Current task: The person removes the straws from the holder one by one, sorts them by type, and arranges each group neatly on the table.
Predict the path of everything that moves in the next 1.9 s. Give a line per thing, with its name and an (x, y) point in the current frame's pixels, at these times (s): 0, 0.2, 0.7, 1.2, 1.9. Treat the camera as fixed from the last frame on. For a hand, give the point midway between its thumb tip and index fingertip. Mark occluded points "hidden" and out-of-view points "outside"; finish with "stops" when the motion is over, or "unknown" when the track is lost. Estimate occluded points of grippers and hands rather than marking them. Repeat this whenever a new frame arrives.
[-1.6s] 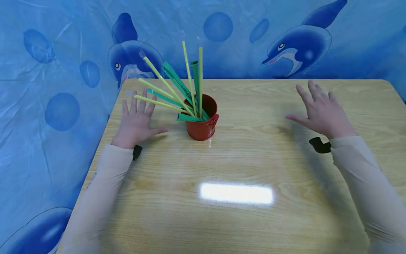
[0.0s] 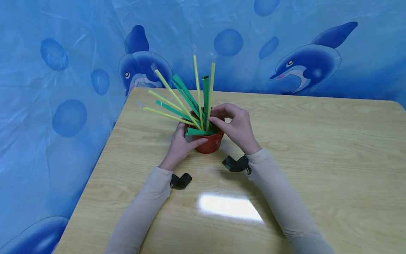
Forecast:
yellow wrapped straw: (211, 97) (210, 97) (216, 95) (241, 88) hidden
right hand: (213, 115) (212, 115) (213, 114) (232, 103) unknown

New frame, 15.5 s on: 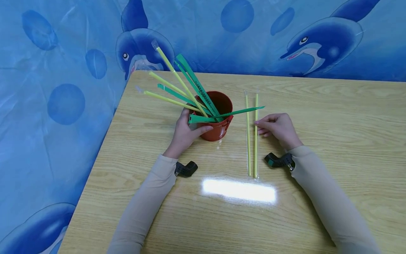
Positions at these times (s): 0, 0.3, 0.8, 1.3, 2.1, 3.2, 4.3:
yellow wrapped straw: (256, 135) (255, 136) (253, 136) (250, 136) stops
right hand: (259, 123) (257, 124) (254, 124) (252, 125) (252, 126) (257, 115) (216, 98)

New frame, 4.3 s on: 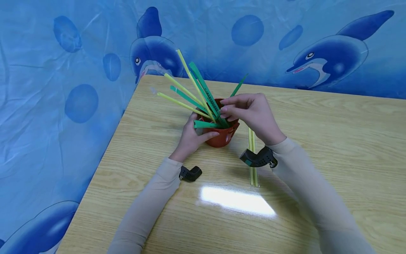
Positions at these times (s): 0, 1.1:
right hand: (225, 106) (209, 104)

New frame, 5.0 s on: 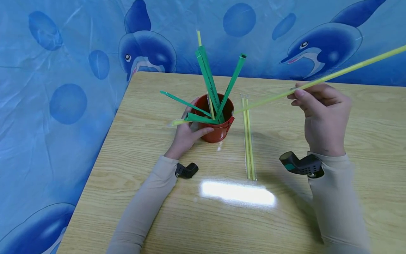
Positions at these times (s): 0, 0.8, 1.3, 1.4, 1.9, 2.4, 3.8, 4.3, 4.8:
yellow wrapped straw: (311, 85) (311, 99) (296, 104) (292, 105) (270, 123) (262, 134) (254, 140) stops
right hand: (300, 89) (301, 105) (292, 111) (289, 112) (272, 122) (266, 130) (260, 135) (258, 136) (256, 136)

